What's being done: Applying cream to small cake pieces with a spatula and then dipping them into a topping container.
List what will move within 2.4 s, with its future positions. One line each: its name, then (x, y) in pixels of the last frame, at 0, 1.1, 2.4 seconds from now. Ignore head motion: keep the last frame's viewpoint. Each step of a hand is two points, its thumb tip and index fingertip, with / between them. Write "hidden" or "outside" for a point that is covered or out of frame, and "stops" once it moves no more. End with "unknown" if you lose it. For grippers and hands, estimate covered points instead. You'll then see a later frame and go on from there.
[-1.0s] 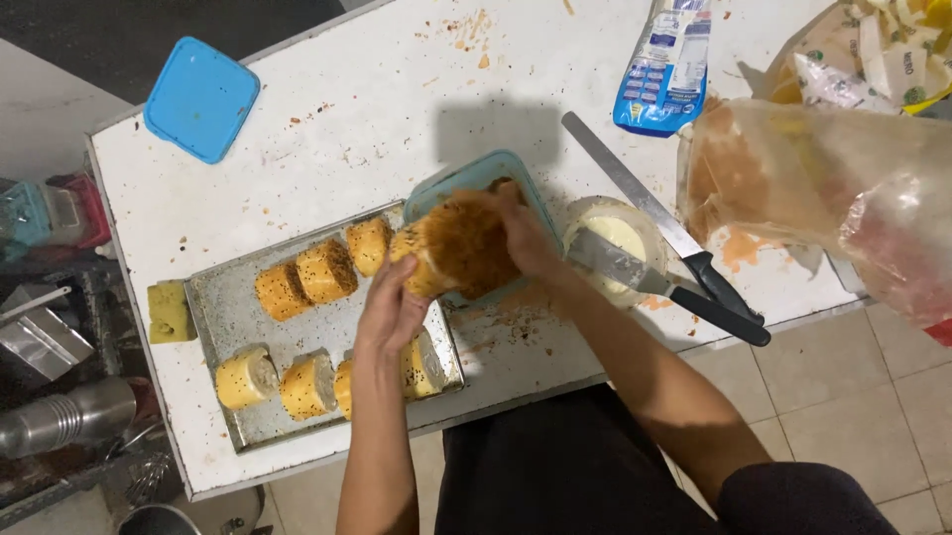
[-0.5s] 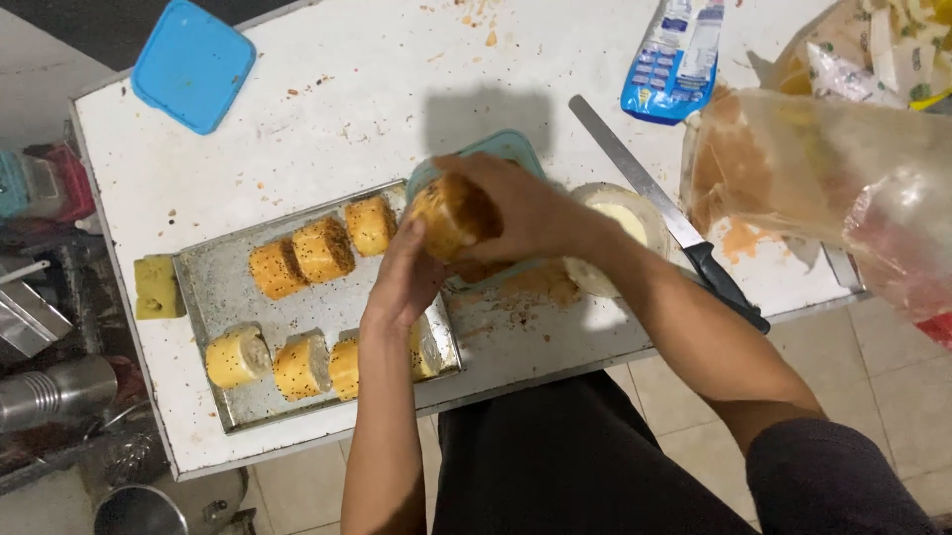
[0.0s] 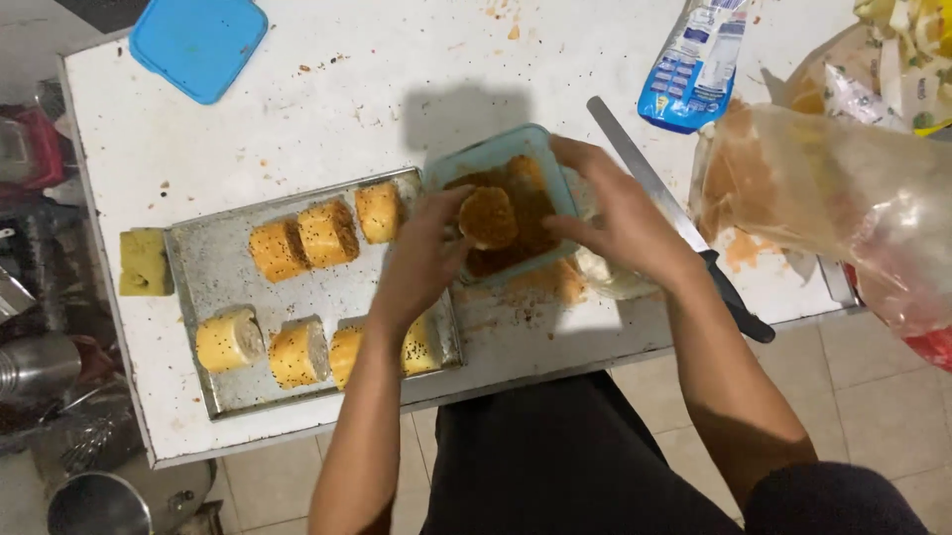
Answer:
sesame-topped cake piece: (486, 217) (458, 217) (501, 217)
left hand: (477, 240)/(477, 186) (473, 235)/(454, 175) (483, 218)/(462, 193)
right hand: (542, 230)/(551, 141) (462, 237)/(479, 203) (572, 187)/(530, 150)

